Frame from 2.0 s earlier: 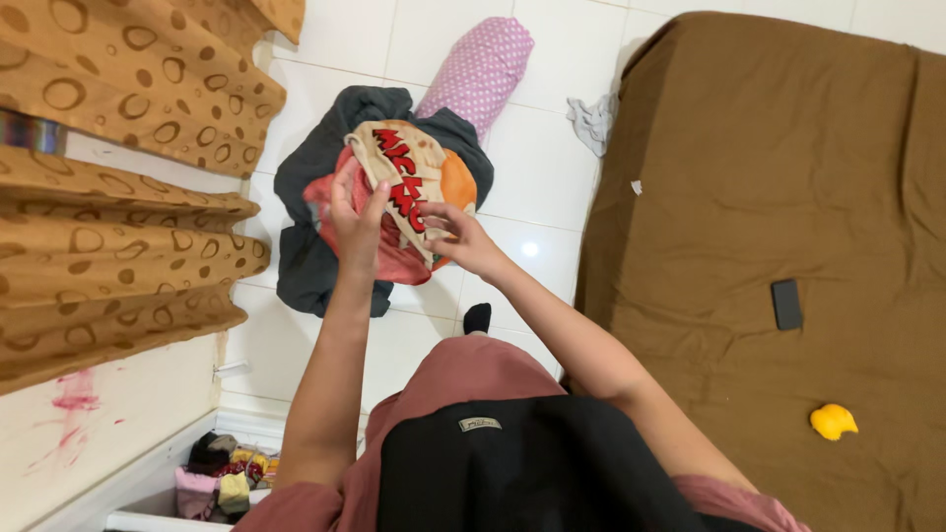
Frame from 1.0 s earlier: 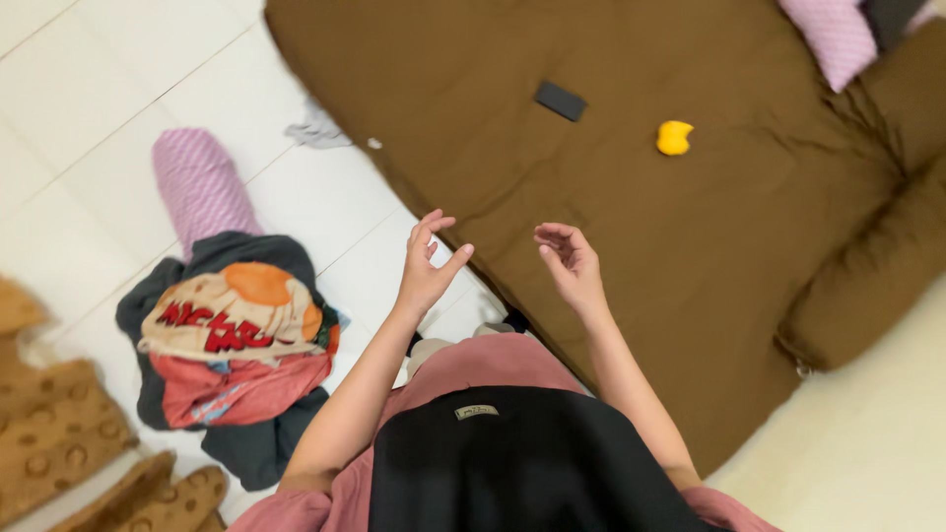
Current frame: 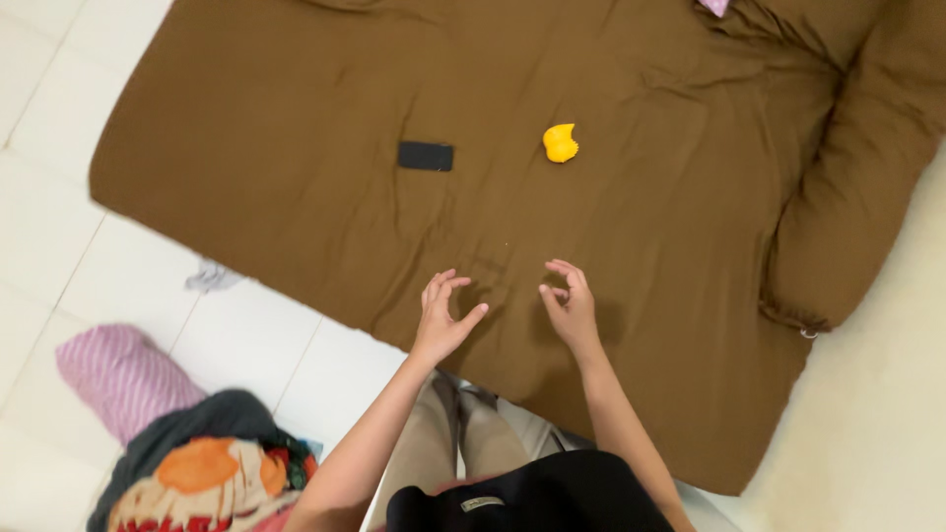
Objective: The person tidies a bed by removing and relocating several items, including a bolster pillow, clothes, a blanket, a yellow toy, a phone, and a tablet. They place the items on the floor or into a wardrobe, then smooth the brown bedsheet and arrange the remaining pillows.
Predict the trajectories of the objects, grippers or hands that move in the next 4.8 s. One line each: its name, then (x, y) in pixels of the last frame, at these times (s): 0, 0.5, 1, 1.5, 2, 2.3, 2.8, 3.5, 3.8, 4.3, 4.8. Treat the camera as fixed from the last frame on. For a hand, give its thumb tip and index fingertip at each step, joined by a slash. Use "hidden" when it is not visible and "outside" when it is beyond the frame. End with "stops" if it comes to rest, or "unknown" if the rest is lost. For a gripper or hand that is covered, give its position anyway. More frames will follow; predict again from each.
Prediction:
yellow rubber duck toy: (560, 143) (560, 143) (560, 143) (599, 76) (575, 149) (567, 235) (544, 427) outside outside outside outside
left hand: (483, 310)/(466, 283) (530, 196)/(519, 163) (536, 159)/(531, 129) (536, 159)/(533, 134) (542, 185)/(538, 155) (547, 265)/(554, 223) (527, 387)/(549, 355) outside outside outside outside
right hand: (545, 287)/(549, 266) (556, 182)/(568, 156) (574, 126)/(600, 84) (590, 115)/(611, 89) (555, 188)/(579, 164) (542, 267)/(573, 232) (520, 414)/(565, 384) outside outside outside outside

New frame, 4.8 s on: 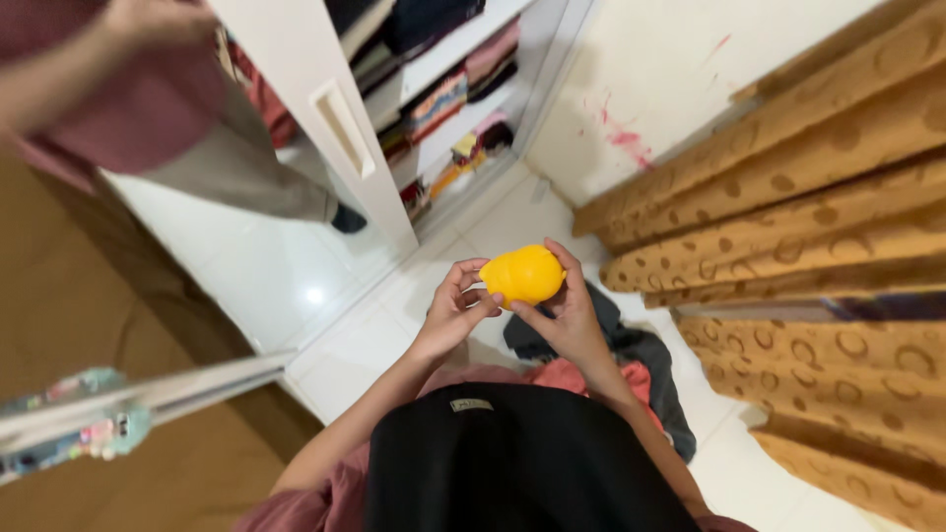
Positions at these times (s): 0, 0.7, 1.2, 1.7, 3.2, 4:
yellow rubber duck toy: (523, 275) (480, 134) (497, 81) (493, 87) (440, 57) (426, 70)
left hand: (496, 296)/(490, 262) (454, 177)/(429, 124) outside outside (444, 97)/(428, 21) (432, 110)/(414, 30)
right hand: (516, 305)/(547, 243) (479, 167)/(511, 101) (499, 115)/(519, 43) (496, 117)/(511, 52) outside (679, 23)/outside

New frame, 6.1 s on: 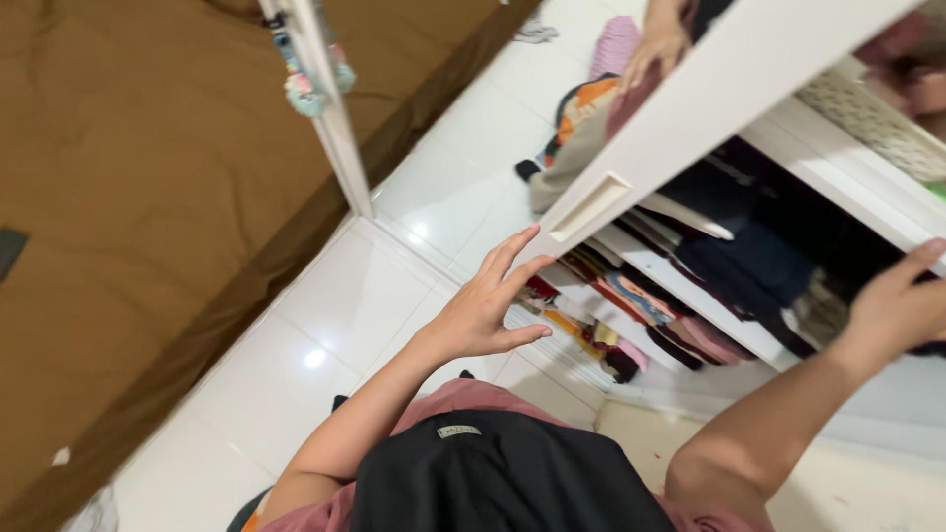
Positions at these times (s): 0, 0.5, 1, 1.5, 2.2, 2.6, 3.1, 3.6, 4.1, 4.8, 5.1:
black smartphone: (9, 251) (9, 251) (9, 251) (9, 251) (9, 251) (9, 251) (9, 251) outside (6, 357) (93, 361) (42, 333)
left hand: (545, 335)/(553, 260) (400, 338)/(368, 261) (152, 382)/(59, 320) (14, 373)/outside outside outside outside outside outside outside outside
right hand: (926, 245)/(930, 258) (495, 241)/(560, 190) (150, 345)/(125, 274) (14, 362)/outside outside outside outside outside (39, 362)/(13, 337) (88, 379)/(117, 353) (31, 362)/(65, 338)

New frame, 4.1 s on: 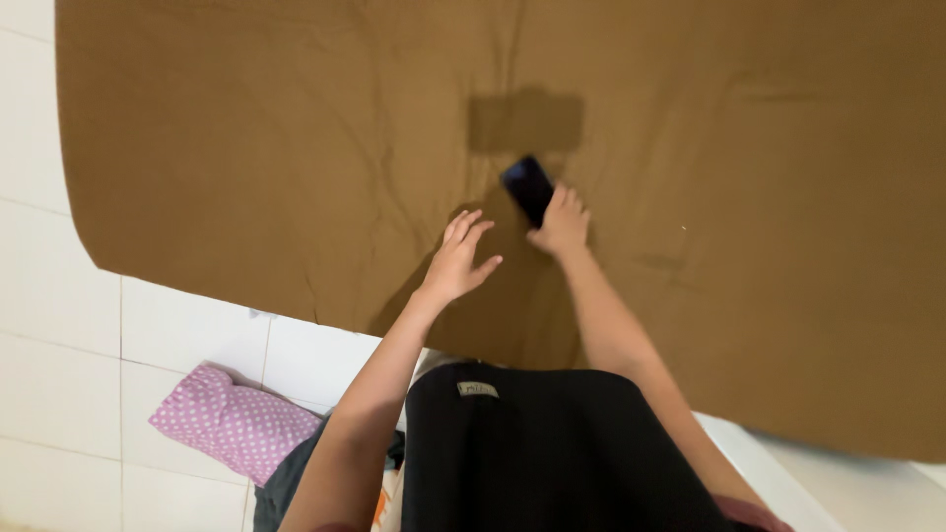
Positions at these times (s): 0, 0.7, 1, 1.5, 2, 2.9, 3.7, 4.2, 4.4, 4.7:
black smartphone: (531, 191) (558, 420) (615, 515) outside outside outside outside outside outside outside
left hand: (498, 262)/(490, 224) (513, 415)/(528, 375) outside/(575, 521) outside outside outside outside outside outside outside
right hand: (531, 238)/(560, 186) (538, 457)/(571, 425) outside/(606, 510) outside outside outside outside outside outside outside

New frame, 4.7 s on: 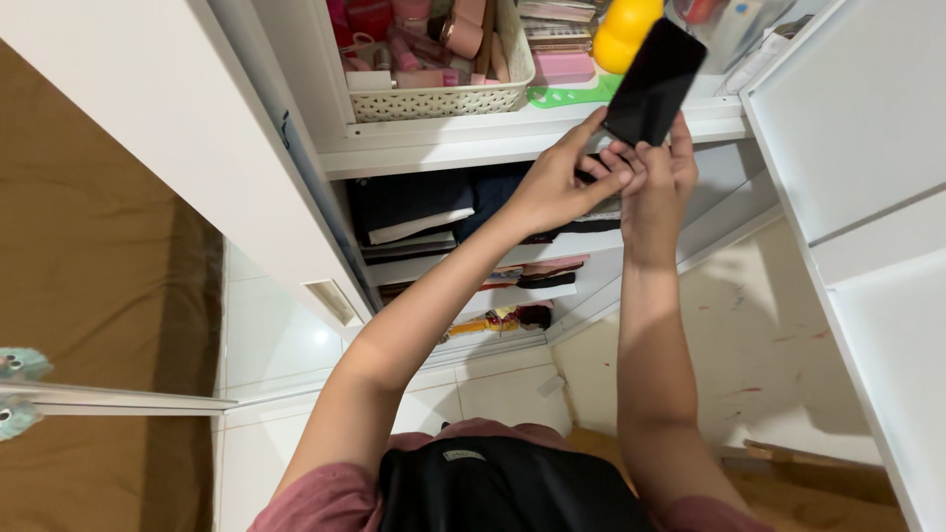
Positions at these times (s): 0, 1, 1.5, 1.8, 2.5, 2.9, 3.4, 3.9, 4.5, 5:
black smartphone: (653, 84) (453, 27) (453, 27) hidden hidden hidden hidden hidden hidden hidden
left hand: (623, 181)/(598, 108) (545, 200)/(518, 124) (410, 441)/(373, 308) outside/(158, 484) outside outside outside outside outside outside
right hand: (644, 145)/(662, 100) (559, 60)/(575, 32) (450, 353)/(495, 269) (335, 469)/(344, 383) outside outside outside outside outside outside

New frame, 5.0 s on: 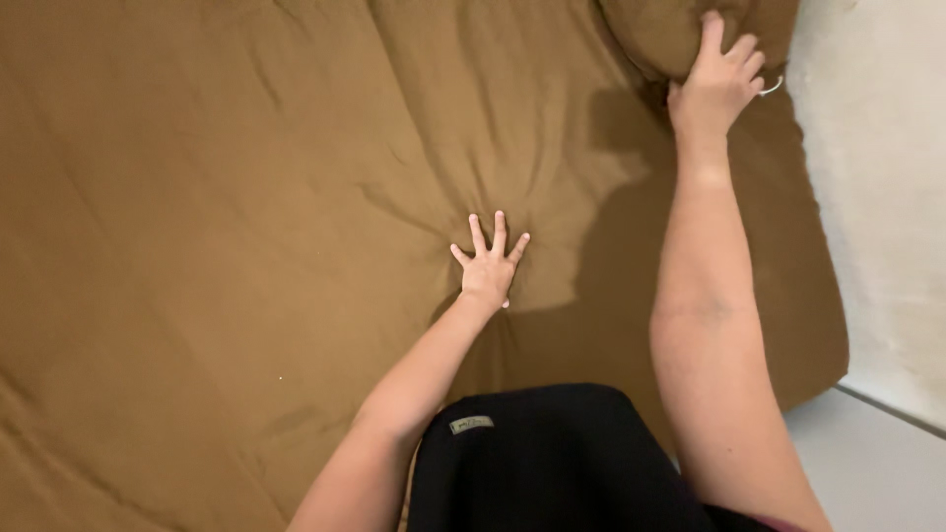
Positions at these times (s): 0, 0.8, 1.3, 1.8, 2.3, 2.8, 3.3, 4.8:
brown bolster pillow: (687, 30) (603, 280) outside outside hidden outside outside outside
left hand: (504, 307)/(527, 233) (460, 297)/(497, 309) outside/(396, 498) outside outside outside outside outside
right hand: (667, 90)/(712, 15) outside/(493, 516) outside outside outside outside outside outside

